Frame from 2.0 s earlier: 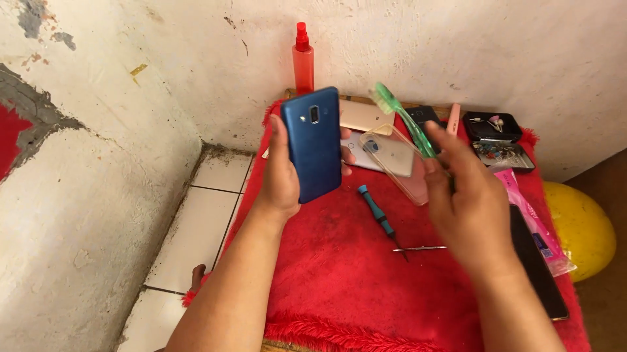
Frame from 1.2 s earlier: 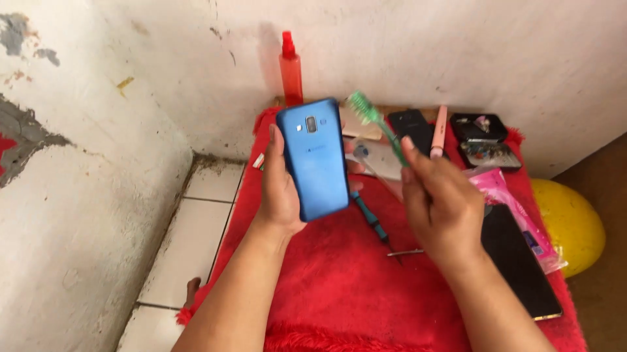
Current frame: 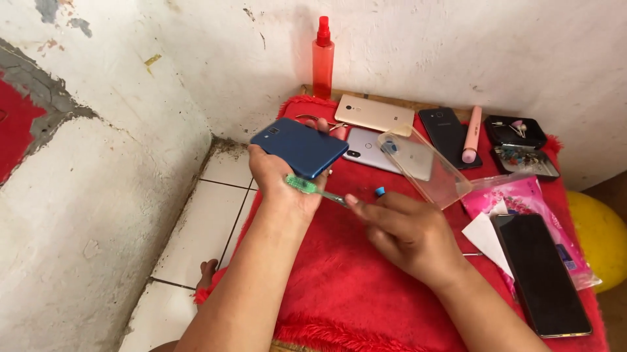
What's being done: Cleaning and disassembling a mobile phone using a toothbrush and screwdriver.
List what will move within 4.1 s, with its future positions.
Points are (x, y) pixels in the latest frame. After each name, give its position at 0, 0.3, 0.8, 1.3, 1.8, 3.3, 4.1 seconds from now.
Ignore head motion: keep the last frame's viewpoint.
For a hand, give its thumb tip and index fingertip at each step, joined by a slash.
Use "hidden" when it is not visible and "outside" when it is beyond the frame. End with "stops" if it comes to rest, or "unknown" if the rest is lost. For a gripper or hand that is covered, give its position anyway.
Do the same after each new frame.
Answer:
blue smartphone: (299, 146) (296, 139) (311, 145) (280, 135) (357, 169) (389, 169) (424, 104)
green toothbrush: (331, 197) (374, 172) (356, 173) (370, 202) (331, 201) stops
left hand: (261, 139)/(297, 125) (253, 134)/(292, 121) (266, 139)/(312, 126) (223, 124)/(265, 114) (317, 128)/(354, 146) (386, 140)/(400, 149) (290, 105)/(312, 109)
right hand: (373, 216)/(359, 204) (403, 192)/(397, 176) (392, 203)/(378, 185) (391, 217)/(389, 210) (383, 211)/(394, 195) (423, 179)/(414, 185) (410, 129)/(437, 89)

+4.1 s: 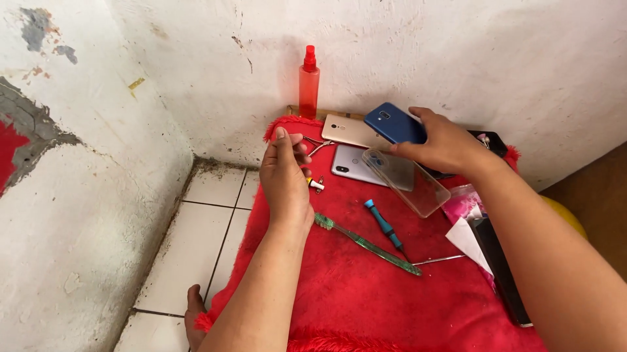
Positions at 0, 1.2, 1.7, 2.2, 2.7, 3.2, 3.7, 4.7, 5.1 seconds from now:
blue smartphone: (402, 127) (372, 237) (387, 240) (393, 246) stops
clear phone case: (407, 182) hidden (357, 240) (372, 253) stops
gold smartphone: (351, 131) (351, 131) (351, 131) (351, 131) (356, 116) (409, 200) (412, 216) stops
silver-lavender smartphone: (372, 167) (372, 167) (372, 167) (372, 167) (372, 167) (372, 167) (372, 167) (367, 160) (368, 147)
blue plastic pry pick: (374, 160) (374, 160) (374, 160) (374, 160) (374, 160) (374, 160) (374, 162) (421, 186) (421, 186)
left hand: (282, 131)/(302, 134) (272, 135)/(291, 133) (278, 135)/(297, 132) (277, 132)/(295, 132) (290, 133)/(306, 135) (294, 133)/(308, 135) (291, 133)/(303, 135) (293, 134)/(305, 135) (287, 137)/(289, 135)
right hand: (391, 149)/(411, 113) (376, 274)/(376, 211) (388, 272)/(398, 221) (380, 149)/(380, 134) (376, 133)/(382, 128) (435, 223)/(434, 207) (386, 170)/(379, 163) (376, 167)/(373, 148) (376, 177)/(378, 143)

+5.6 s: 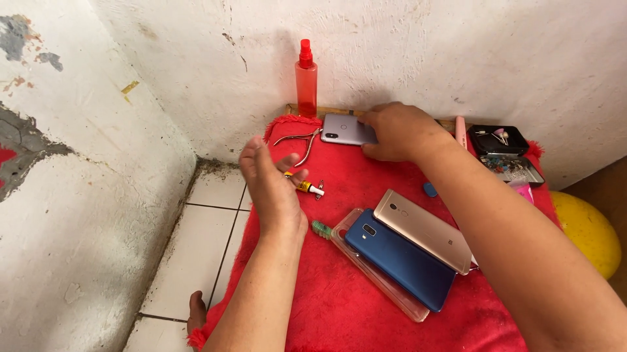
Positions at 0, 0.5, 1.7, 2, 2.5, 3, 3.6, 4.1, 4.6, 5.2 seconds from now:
blue smartphone: (400, 260) (400, 260) (374, 139) (367, 122) stops
clear phone case: (375, 271) (375, 271) (375, 271) (375, 271) (375, 271) (375, 271) (375, 271) (375, 271) (375, 271) (389, 249)
gold smartphone: (422, 231) (422, 231) (422, 231) (422, 231) (422, 231) (395, 211) (355, 158) (368, 159) stops
silver-lavender smartphone: (355, 130) (341, 130) stops
metal nippers: (302, 142) (301, 156) (298, 162) stops
yellow glue tube: (302, 185) (302, 185) (302, 185) (302, 185) (302, 185) (302, 185) (302, 185) (302, 188) (309, 202) (296, 207)
thin metal spudger: (452, 279) (452, 279) (452, 279) (452, 279) (452, 279) (452, 279) (452, 279) (452, 279) (452, 278) (475, 279)
left hand: (258, 141)/(260, 141) (227, 147)/(226, 140) (242, 145)/(257, 135) (240, 144)/(257, 133) (237, 143)/(255, 131) (239, 144)/(257, 132) (250, 140)/(268, 134) (286, 195)/(299, 175) (320, 187)/(303, 175) (354, 268)/(380, 211)
right hand: (364, 147)/(360, 122) (322, 153)/(301, 151) (409, 161)/(412, 165) (384, 133)/(389, 140) (402, 214)/(409, 192) (396, 227)/(391, 180) (373, 172)/(362, 160) (441, 226)/(428, 226) (460, 262)/(440, 269) (445, 207)/(444, 209)

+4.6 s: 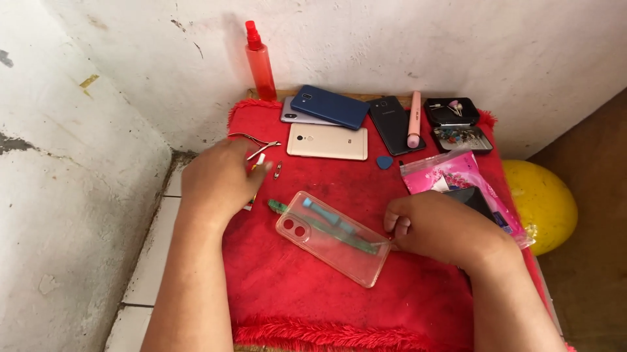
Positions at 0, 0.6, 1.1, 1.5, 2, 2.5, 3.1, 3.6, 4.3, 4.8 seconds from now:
green toothbrush: (323, 228) (323, 228) (323, 228) (344, 226) (333, 195) (333, 195) (333, 195) (320, 192) (354, 191) (354, 191)
clear phone case: (334, 239) (345, 225) (396, 119) (410, 117) stops
teal screwdriver: (329, 217) (329, 217) (329, 217) (340, 214) (340, 186) stops
thin metal spudger: (384, 243) (411, 244) (411, 244) (404, 237) (386, 206) (390, 179) stops
large black-screen smartphone: (472, 204) (472, 204) (472, 204) (472, 204) (472, 204) (477, 238) (494, 243) stops
left hand: (274, 169)/(259, 158) (308, 244)/(333, 189) (322, 186)/(319, 147) (343, 235)/(346, 213) (329, 163)/(327, 141) (331, 169)/(324, 168) (319, 158)/(313, 152) (320, 129)/(323, 125) (327, 157)/(326, 128) (385, 123)/(379, 90)
right hand: (409, 232)/(393, 241) (390, 180)/(394, 183) (413, 136)/(418, 132) (407, 223)/(397, 218) (389, 214)/(389, 195) (458, 253)/(506, 209) (350, 209)/(352, 192) (330, 203)/(340, 194) (383, 175)/(384, 170) (393, 159)/(412, 130)

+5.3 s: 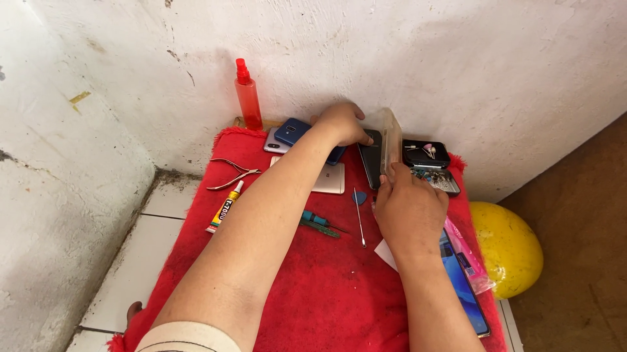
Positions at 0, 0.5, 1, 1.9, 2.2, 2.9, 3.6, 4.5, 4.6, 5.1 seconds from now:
clear phone case: (391, 143) (384, 150) (369, 156) stops
dark Samsung smartphone: (373, 158) (345, 142) (307, 183) (308, 186) (310, 205) (294, 227) (304, 235) (307, 226) (306, 227) (303, 235)
pink pen-shaped tool: (394, 149) (381, 156) stops
left hand: (368, 143)/(360, 117) (339, 119)/(335, 98) (275, 154)/(293, 123) (295, 168)/(310, 125) (319, 187)/(334, 154) (307, 227)/(337, 201) (325, 231)/(351, 214) (329, 191)/(349, 207) (329, 188)/(349, 205) (329, 183)/(335, 209)
right hand: (385, 178)/(394, 169) (384, 181)/(391, 169) (328, 198)/(311, 202) (308, 204)/(305, 201) (350, 188)/(354, 184) (324, 215)/(328, 213) (311, 235)/(333, 207) (312, 222)/(338, 196) (312, 223)/(340, 197) (283, 267)/(323, 210)

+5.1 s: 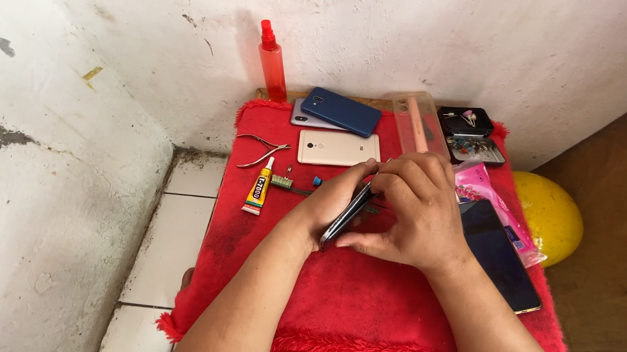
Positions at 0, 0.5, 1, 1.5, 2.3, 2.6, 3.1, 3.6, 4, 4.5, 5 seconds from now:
green toothbrush: (285, 184) (285, 184) (285, 184) (285, 184) (285, 184) (285, 184) (299, 191) (317, 201) (308, 193) (271, 185) (271, 185)
dark Samsung smartphone: (349, 213) (345, 190) (332, 169) (300, 150) (336, 160) (377, 188) (289, 142) (258, 140) (250, 143) (254, 146) (251, 139)
black phone back cover: hidden hidden (416, 136) (351, 237) (352, 245) (352, 245) (352, 245) (352, 245) (352, 245) (336, 252) (349, 194)
Samsung phone battery: hidden hidden (332, 180) (301, 164) hidden hidden (364, 194) (346, 245) (346, 245) (343, 250) (367, 198)
left hand: (373, 157)/(381, 184) (368, 148)/(361, 167) (309, 123)/(342, 112) (254, 106)/(300, 85) (344, 169)/(351, 139) (373, 192)/(399, 171) (279, 127)/(262, 93) (221, 117)/(239, 106) (215, 123)/(236, 112) (213, 126)/(240, 107) (213, 121)/(246, 106)
right hand: (335, 247)/(375, 186) (316, 238)/(338, 222) (459, 168)/(435, 156) (379, 190)/(368, 182) (383, 174)/(378, 168) (389, 167)/(368, 170) (372, 183)/(370, 179) (364, 196)/(361, 184) (341, 194)/(335, 187) (348, 275)/(325, 233) (349, 222)/(348, 181)

